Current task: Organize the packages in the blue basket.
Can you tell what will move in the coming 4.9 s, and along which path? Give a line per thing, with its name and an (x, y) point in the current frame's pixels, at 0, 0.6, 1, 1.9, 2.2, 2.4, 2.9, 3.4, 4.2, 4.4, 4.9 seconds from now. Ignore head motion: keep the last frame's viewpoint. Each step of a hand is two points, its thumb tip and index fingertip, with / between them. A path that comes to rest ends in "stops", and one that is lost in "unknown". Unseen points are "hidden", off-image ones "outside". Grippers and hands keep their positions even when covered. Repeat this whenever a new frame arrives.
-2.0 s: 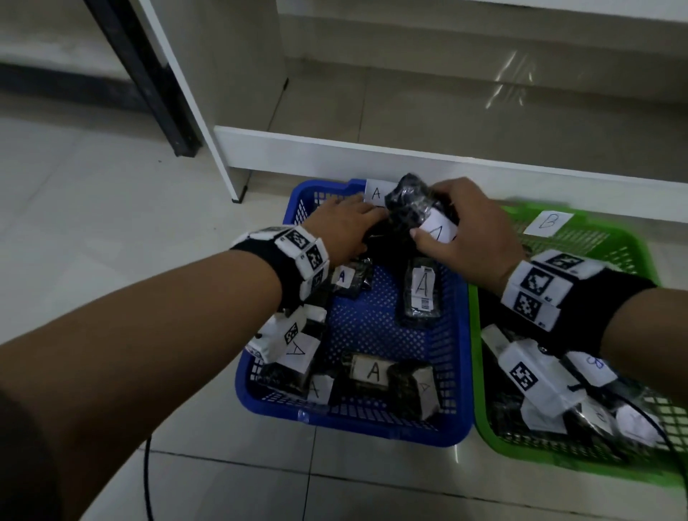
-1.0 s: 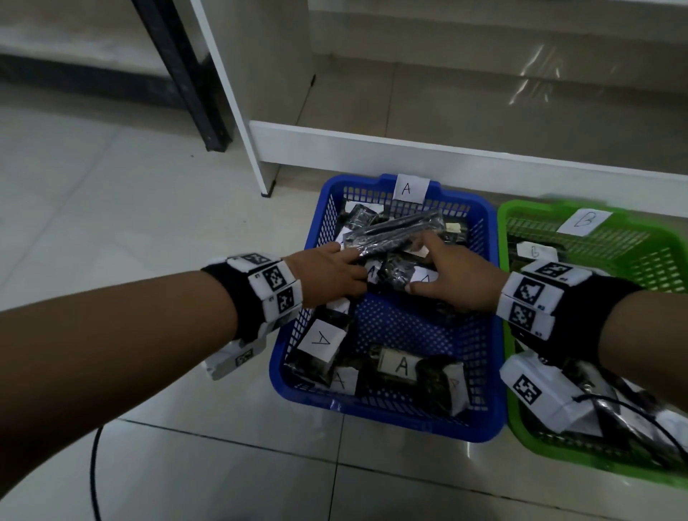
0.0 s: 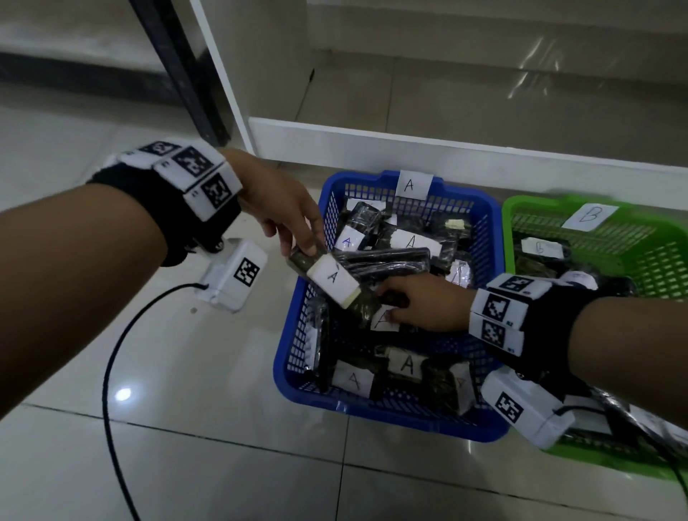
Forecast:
long dark package with white and cream A label: (334, 280) (371, 267) (439, 293) (442, 323) (437, 318) (427, 333) (352, 373) stops
dark package with beige A label: (405, 364) (405, 364) (405, 364) (405, 364) (405, 364) (405, 364) (406, 366) (406, 367) (426, 345) (419, 344) (415, 345)
smooth dark gray package with white A label: (356, 377) (356, 377) (356, 377) (356, 377) (357, 361) (367, 275) (365, 291) (363, 309) (363, 309) (363, 309) (387, 302)
flat dark package with large white A label: (315, 341) (315, 341) (337, 348) (387, 253) stops
left hand: (309, 252)/(318, 251) (337, 263)/(337, 260) (339, 346)/(364, 309) (379, 359)/(381, 332) (357, 361)/(361, 341) (375, 274)/(366, 256) (371, 326)/(373, 316) (337, 378)/(359, 356) (364, 364)/(358, 350) (362, 363)/(373, 347) (379, 327)/(390, 320)
right hand: (386, 314)/(378, 292) (399, 270)/(382, 246) (451, 287)/(446, 275) (452, 319)/(450, 305) (448, 313)/(445, 299) (437, 330)/(435, 319) (374, 351)/(365, 343) (418, 356)/(410, 345) (439, 326)/(449, 334) (422, 342)/(437, 333) (448, 369)/(433, 357)

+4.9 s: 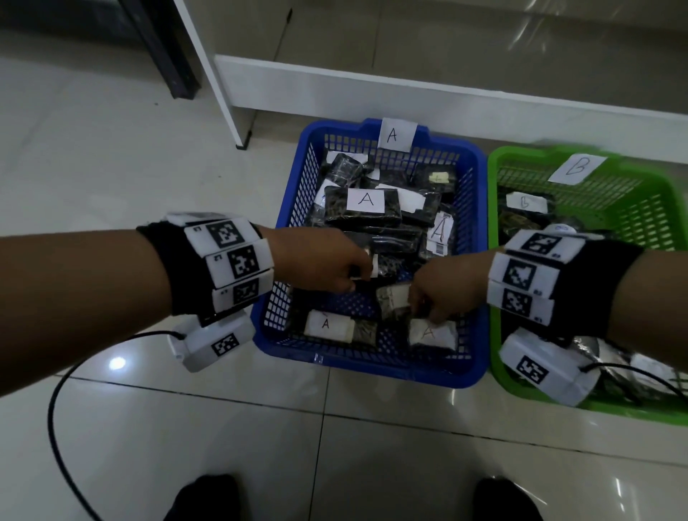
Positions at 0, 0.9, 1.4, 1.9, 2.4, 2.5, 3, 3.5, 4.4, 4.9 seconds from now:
dark package with beige A label: (396, 300) (426, 295) (407, 320) stops
short olive package with red A label: (432, 335) (455, 248) (456, 255) (435, 337) (430, 334) (433, 336) (453, 322) (436, 334) (420, 251) (415, 182)
smooth dark gray package with white A label: (358, 246) hidden hidden (345, 246) (342, 246) (343, 246) (345, 250) (346, 255) (346, 293) (362, 127)
left hand: (358, 281)/(370, 276) (396, 313)/(411, 273) (368, 315)/(411, 287) (319, 313)/(387, 293) (316, 314)/(372, 293) (315, 319)/(357, 310) (321, 270)/(365, 265) (333, 258)/(362, 236) (329, 289)/(338, 281) (346, 149)/(349, 136)
right hand: (427, 321)/(413, 312) (454, 231)/(464, 237) (446, 240)/(461, 240) (417, 322)/(422, 322) (412, 316)/(418, 317) (415, 319)/(419, 317) (432, 305)/(440, 306) (421, 317)/(426, 320) (410, 226)/(402, 230) (420, 176)/(434, 183)

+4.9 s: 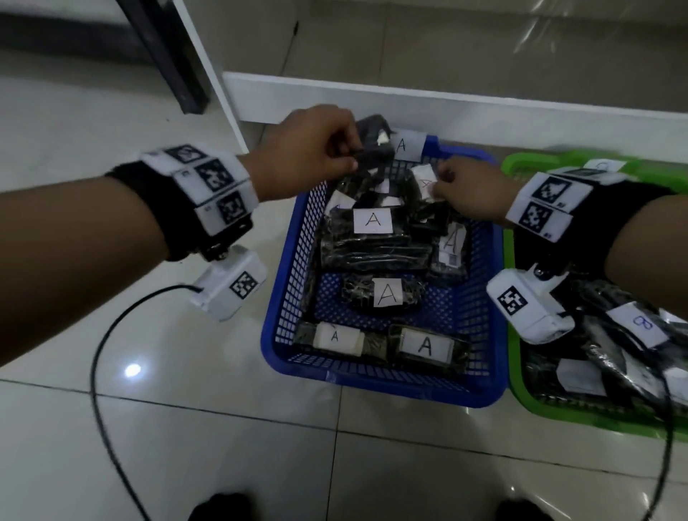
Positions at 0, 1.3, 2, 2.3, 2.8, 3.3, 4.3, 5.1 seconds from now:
crinkly dark package with square white A label: (384, 292) (373, 298) (352, 302) stops
dark package with beige A label: (427, 347) (427, 347) (422, 346) (428, 321) (416, 304) (426, 308) stops
short olive package with red A label: (426, 193) (410, 168) stops
smooth dark gray package with white A label: (372, 141) (374, 205) stops
flat dark package with large white A label: (371, 222) (371, 222) (371, 222) (371, 222) (371, 222) (373, 238) (440, 341) (430, 354)
slim dark package with oblong white A label: hidden hidden (355, 281) (343, 316) (358, 325) (423, 331) (488, 250) (451, 335)
left hand: (356, 163)/(358, 149) (304, 310)/(329, 294) (341, 250)/(346, 249) (336, 283)/(355, 275) (339, 300)/(355, 290) (355, 273)/(364, 235) (400, 335)/(420, 322) (339, 338)/(375, 285)
right hand: (431, 186)/(445, 193) (396, 306)/(399, 281) (428, 354)/(421, 328) (429, 314)/(423, 303) (409, 283)/(415, 281) (420, 332)/(409, 315) (485, 250)/(479, 246) (443, 336)/(439, 327)

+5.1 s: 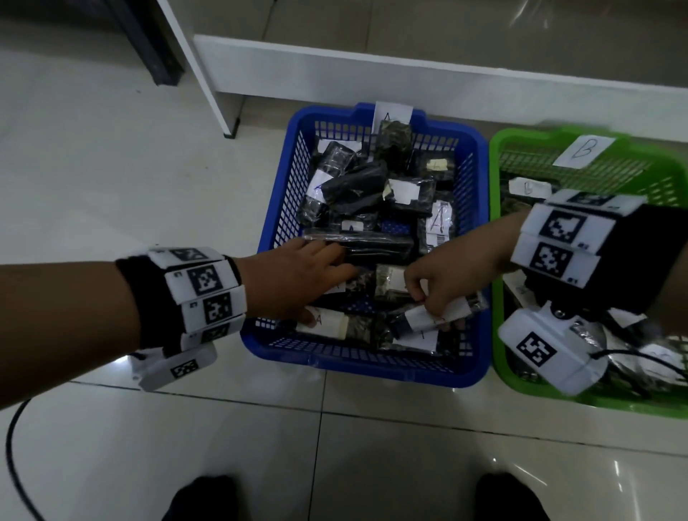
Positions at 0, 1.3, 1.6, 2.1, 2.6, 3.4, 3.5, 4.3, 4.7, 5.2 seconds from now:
smooth dark gray package with white A label: (354, 184) (354, 184) (354, 184) (354, 184) hidden hidden hidden (358, 167) (371, 168) (371, 168)
slim dark package with oblong white A label: (435, 315) (439, 223) (433, 234) (431, 234) (440, 268) (373, 323) stops
long shiny package with yellow A label: (359, 245) (359, 245) (356, 251) (356, 239) (320, 215) (369, 223) (387, 207) (410, 208) (403, 239) (402, 216)
left hand: (323, 320)/(360, 266) (310, 256)/(331, 238) (321, 252)/(327, 247) (329, 263)/(328, 255) (312, 254)/(334, 210) (362, 249)/(373, 247) (351, 292)/(346, 271) (319, 220)/(336, 217) (333, 224)/(336, 211) (346, 194)/(348, 189)
right hand: (428, 316)/(424, 307) (426, 224)/(436, 230) (419, 233)/(428, 228) (417, 236)/(426, 228) (436, 271)/(430, 261) (378, 233)/(372, 213) (391, 214)/(388, 194) (432, 197)/(428, 194) (425, 223)/(419, 222) (427, 209)/(426, 202)

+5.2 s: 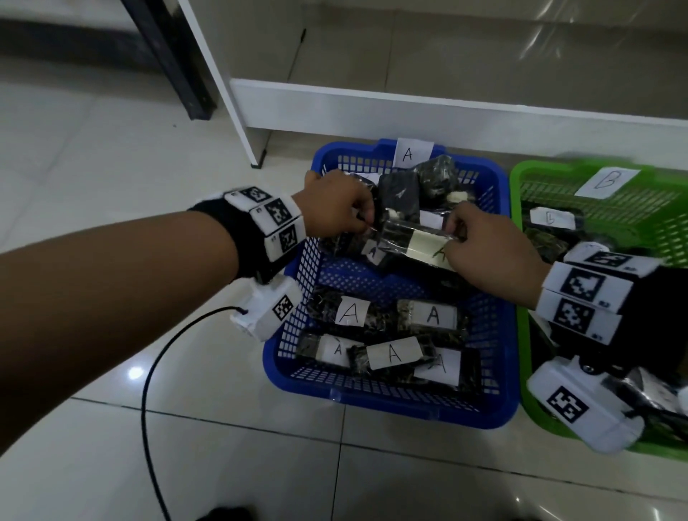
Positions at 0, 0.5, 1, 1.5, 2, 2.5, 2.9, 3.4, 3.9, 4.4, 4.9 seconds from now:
smooth dark gray package with white A label: (399, 196) (404, 188) (404, 189) (405, 200) (405, 200) (413, 202) (462, 218) (479, 243) (468, 255) stops
long shiny package with yellow A label: (426, 247) (377, 276) (359, 277) (359, 275) (415, 278) stops
shiny dark package with blue A label: hidden hidden hidden (363, 195) (360, 177) (358, 214) (372, 246) (365, 270) stops
small dark package with bold blue A label: (373, 251) (373, 251) (373, 251) (373, 251) (373, 251) (373, 251) (385, 246) (393, 242) (346, 236) stops
small flat package with faint blue A label: (365, 179) (365, 179) (365, 179) (365, 179) (365, 179) (365, 179) (365, 179) (365, 179) (365, 179) (369, 180) (367, 196)
left hand: (368, 224)/(370, 219) (375, 210)/(376, 201) (375, 203)/(377, 195) (360, 223)/(362, 173) (366, 168)/(370, 136) (352, 218)/(353, 194) (359, 244)/(377, 223) (385, 241)/(395, 215) (348, 209)/(355, 204) (349, 184)/(356, 177) (362, 207)/(365, 175)
right hand: (449, 239)/(448, 233) (408, 273)/(386, 253) (391, 267)/(368, 255) (383, 283)/(377, 277) (391, 257)/(382, 263) (412, 220)/(410, 191) (460, 210)/(464, 225) (483, 223)/(494, 212) (471, 233)/(480, 225) (474, 231)/(483, 224) (470, 236)/(482, 225)

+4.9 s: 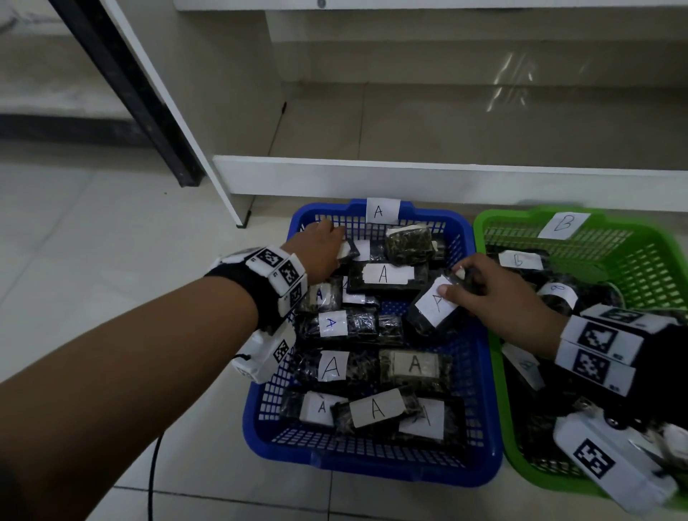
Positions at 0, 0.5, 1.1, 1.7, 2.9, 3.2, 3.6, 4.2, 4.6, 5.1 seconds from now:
short olive package with red A label: (409, 244) (409, 244) (409, 244) (409, 244) (391, 293) (395, 291) (387, 295) (394, 295) stops
smooth dark gray package with white A label: (437, 302) (438, 304) (439, 304) (425, 362) (434, 359) stops
small flat package with faint blue A label: (343, 250) (343, 244) (326, 235) (326, 235) (326, 235) (326, 235) (326, 235) (328, 234) (330, 233) (326, 241)
long dark package with torn white A label: (387, 276) (387, 276) (400, 277) (333, 333) (332, 337) (337, 330) (339, 318) (382, 238) (375, 228) (344, 229)
left hand: (339, 261)/(341, 230) (343, 225)/(327, 217) (382, 301)/(380, 258) (307, 350)/(329, 313) (320, 354)/(340, 307) (323, 350)/(347, 300) (334, 339)/(340, 304) (375, 251)/(369, 221) (321, 228)/(335, 208) (316, 241)/(305, 231)
right hand: (437, 286)/(449, 274) (437, 288)/(449, 274) (438, 286)/(438, 268) (411, 344)/(421, 323) (392, 283)/(399, 275) (402, 277)/(395, 267) (395, 298)/(383, 298) (422, 323)/(417, 306) (396, 252)/(388, 218) (386, 239)/(381, 224)

